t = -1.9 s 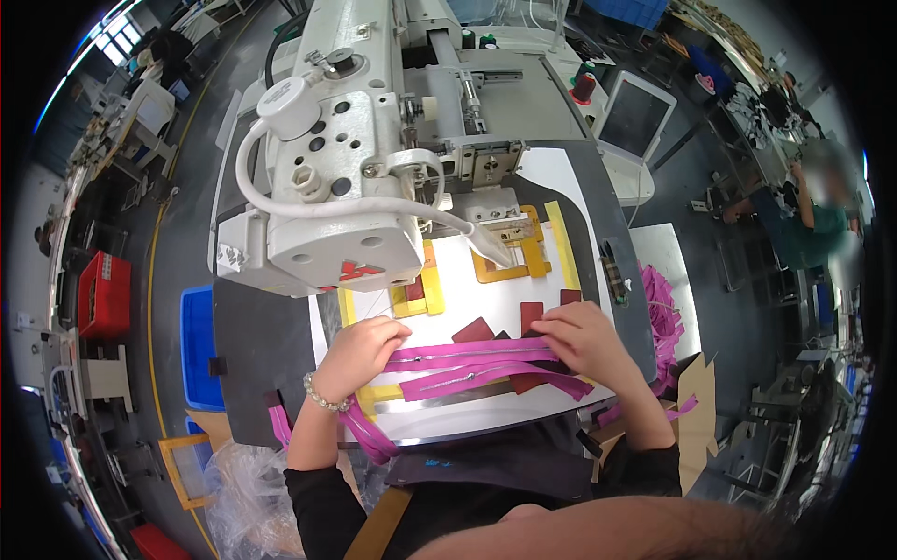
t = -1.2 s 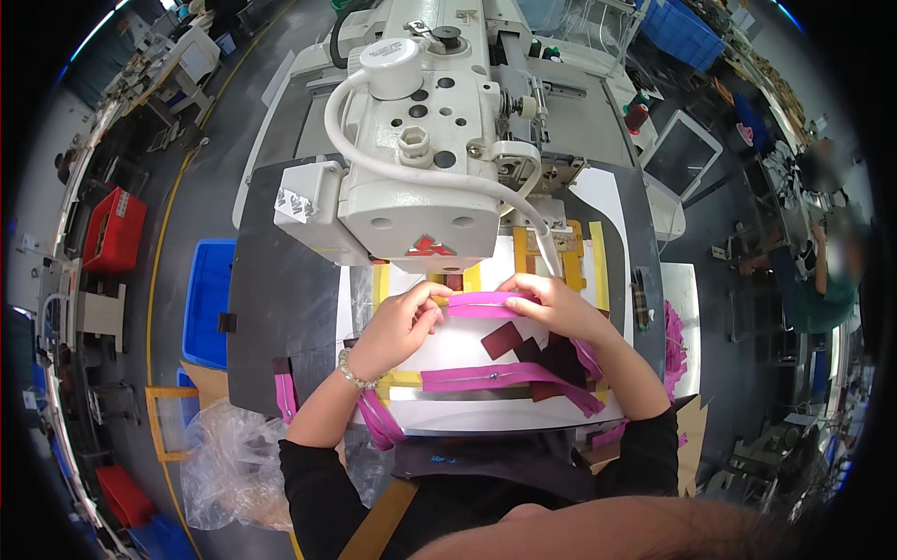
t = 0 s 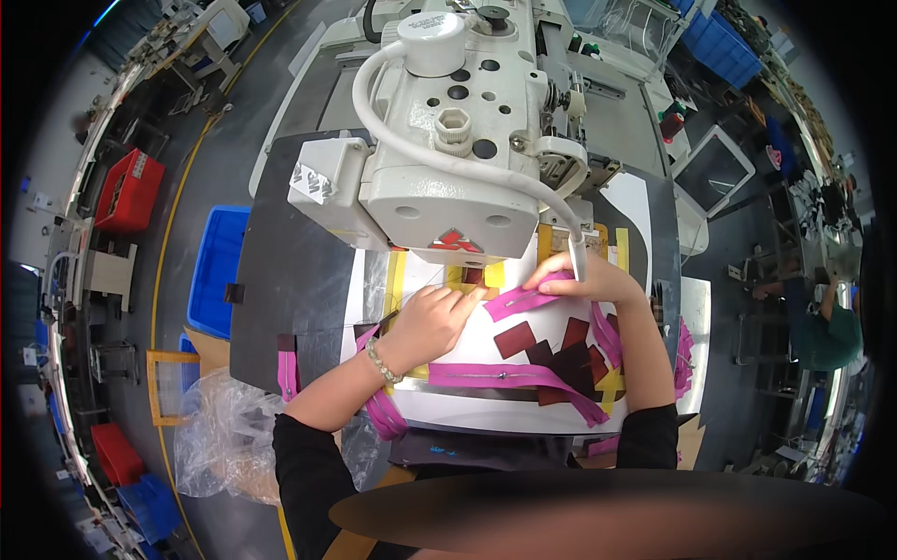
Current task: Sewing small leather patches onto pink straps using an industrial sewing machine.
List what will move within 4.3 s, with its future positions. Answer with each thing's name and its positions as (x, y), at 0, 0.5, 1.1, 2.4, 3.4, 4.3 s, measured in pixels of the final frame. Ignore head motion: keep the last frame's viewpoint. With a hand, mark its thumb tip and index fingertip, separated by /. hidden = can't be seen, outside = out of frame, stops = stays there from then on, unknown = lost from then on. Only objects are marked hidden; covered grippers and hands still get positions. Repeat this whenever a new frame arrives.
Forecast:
pink zipper strap: (558, 286) (541, 277) (550, 282) (539, 285) (552, 284) (605, 285)
left hand: (462, 315)/(478, 293) (469, 322)/(484, 304) (473, 336)/(484, 319) (483, 345)/(491, 316) stops
right hand: (543, 294)/(531, 286) (519, 277)/(510, 269) (517, 278)/(511, 270) (523, 290)/(517, 262) (618, 287)/(603, 247) (539, 305)/(514, 291)

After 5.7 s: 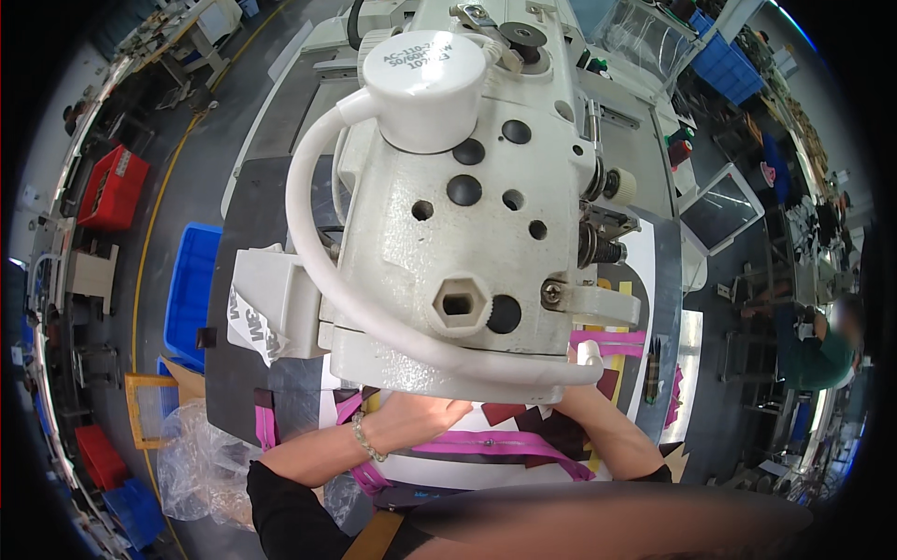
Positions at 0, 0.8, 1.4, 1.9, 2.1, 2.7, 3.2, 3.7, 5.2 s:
pink zipper strap: (596, 342) (602, 342) (594, 342) (590, 343) (588, 342) (583, 342) (583, 341) (595, 343) (616, 343)
right hand: (520, 369)/(503, 349) (518, 369)/(498, 348) (516, 366)/(495, 348) (490, 365)/(469, 349) (481, 370)/(466, 349) (483, 373)/(470, 353) (479, 378)/(467, 356) (512, 368)/(499, 352) (501, 363)/(497, 351)

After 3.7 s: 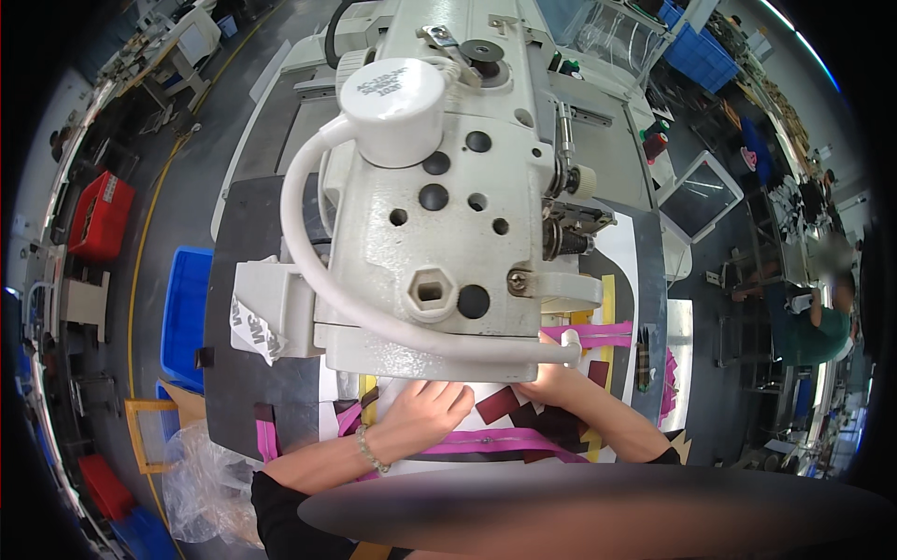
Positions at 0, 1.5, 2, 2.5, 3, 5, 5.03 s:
pink zipper strap: (582, 336) (602, 333) (597, 334) (613, 333) (624, 333) (585, 339) (585, 338)
left hand: (453, 408)/(460, 392) (453, 404)/(465, 390) (457, 408)/(462, 393) (457, 405)/(459, 389) (462, 404)/(461, 389) (421, 373)/(427, 359) (421, 372)/(427, 359)
right hand: (503, 367)/(488, 352) (491, 363)/(487, 351) (481, 352)/(473, 341) (508, 358)/(503, 347) (518, 361)/(508, 349) (496, 366)/(483, 356) (496, 365)/(483, 355)

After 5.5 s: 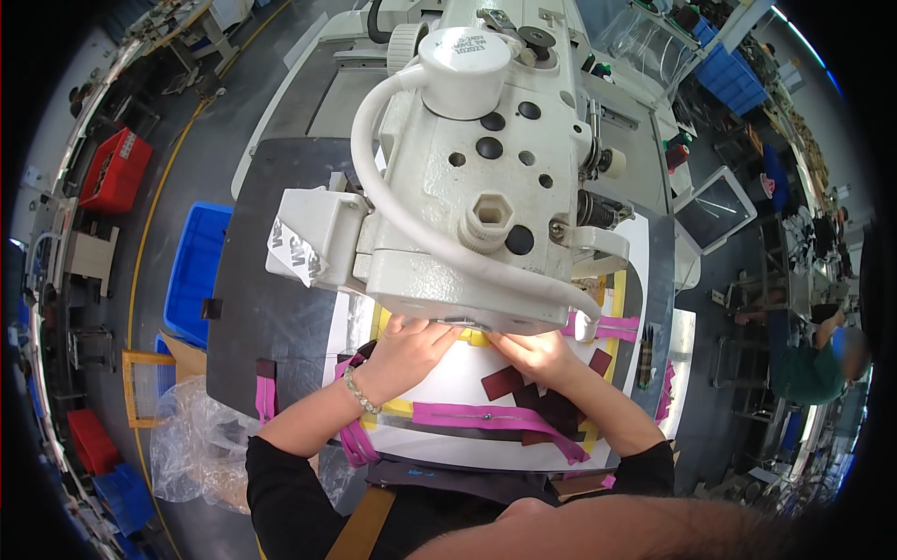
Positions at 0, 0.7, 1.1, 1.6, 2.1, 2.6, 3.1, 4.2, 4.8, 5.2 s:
pink zipper strap: (596, 326) (567, 323) (561, 320) (557, 319) stops
left hand: (440, 345)/(454, 329) (444, 337)/(465, 320) (443, 338)/(462, 318) (431, 331)/(443, 307) (435, 335)/(452, 308) (431, 332)/(448, 307) (431, 330)/(446, 304) (431, 342)/(444, 309) (439, 332)/(455, 306) (440, 327)/(454, 304)
right hand: (502, 344)/(495, 331) (479, 348)/(480, 324) (476, 339)/(477, 312) stops

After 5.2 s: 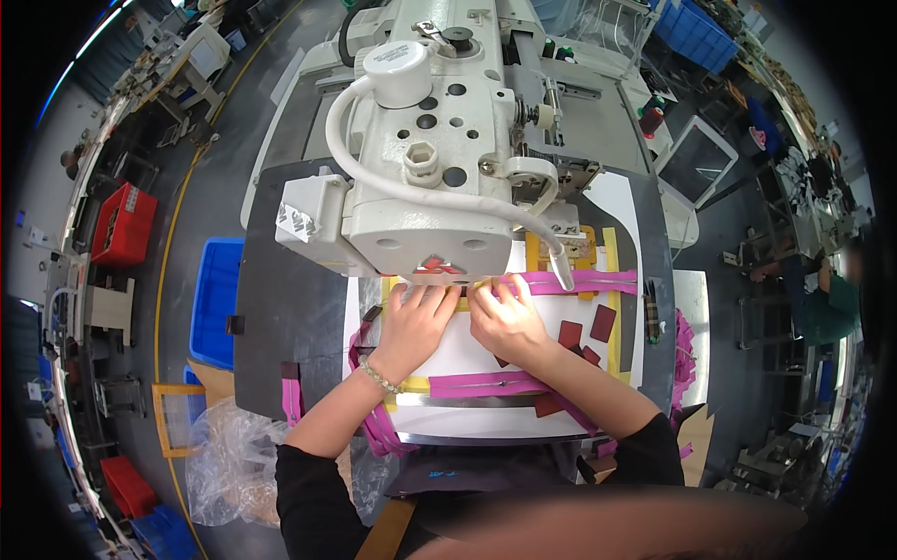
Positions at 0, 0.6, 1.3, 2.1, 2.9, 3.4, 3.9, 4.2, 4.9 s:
pink zipper strap: (552, 283) (556, 282) (562, 267) (564, 264) (566, 284) (553, 286) (559, 298) (570, 302) (598, 322)
dark red leather patch: (462, 291) (464, 290) hidden hidden (461, 291) (461, 291) (466, 291) (465, 292) (530, 319)
left hand: (447, 311)/(456, 287) (446, 310)/(456, 288) (429, 304)/(426, 283) (424, 293)/(427, 265) (450, 315)/(434, 260) (452, 323)/(429, 298) (442, 303)/(435, 296) (443, 302)/(440, 297) (469, 327)/(470, 302)
right hand: (482, 310)/(477, 285) (479, 311)/(477, 290) (481, 309)/(473, 293) (488, 302)/(478, 284) (485, 312)/(488, 294) (491, 277)/(502, 242) (500, 296)/(490, 278) (500, 301)/(474, 284) (550, 339)/(537, 325)

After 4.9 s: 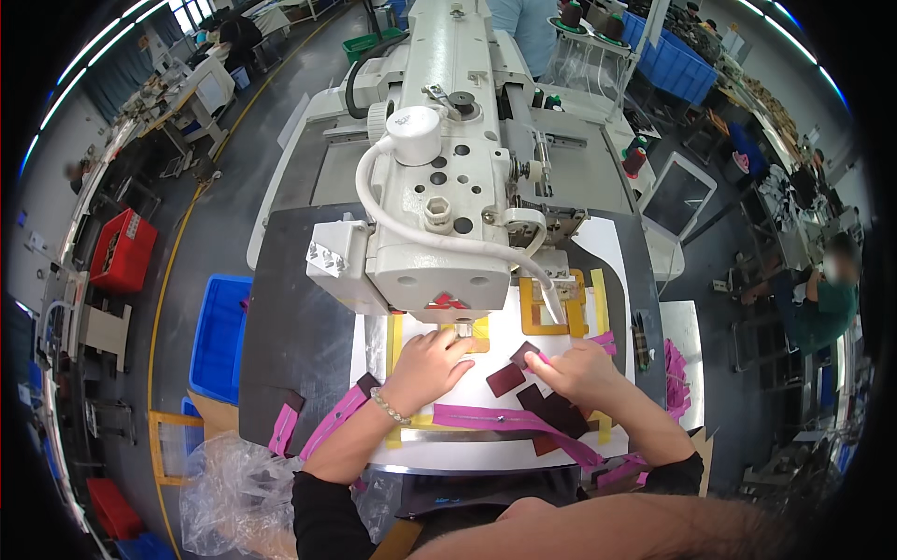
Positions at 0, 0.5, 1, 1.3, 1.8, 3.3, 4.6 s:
pink zipper strap: (589, 353) (549, 379) (445, 438) (467, 447) (463, 441) (347, 419) (347, 419)
dark red leather patch: (526, 354) (498, 382) (454, 394) (463, 393) (461, 387) (360, 377) (360, 377)
dark red leather patch: (506, 379) (506, 379) (506, 379) (506, 379) hidden (506, 384) (487, 384)
left hand: (469, 366)/(469, 342) (452, 369)/(467, 331) (451, 410)/(469, 356) (462, 412)/(476, 355) (450, 392)/(468, 352) (453, 361)/(441, 361) (473, 393)/(480, 384)
right hand: (546, 373)/(532, 360) (515, 409)/(499, 397) (468, 474)/(449, 446) (483, 397)/(486, 401) (478, 394)/(483, 409) (514, 398)/(512, 368) (491, 384)/(507, 381)

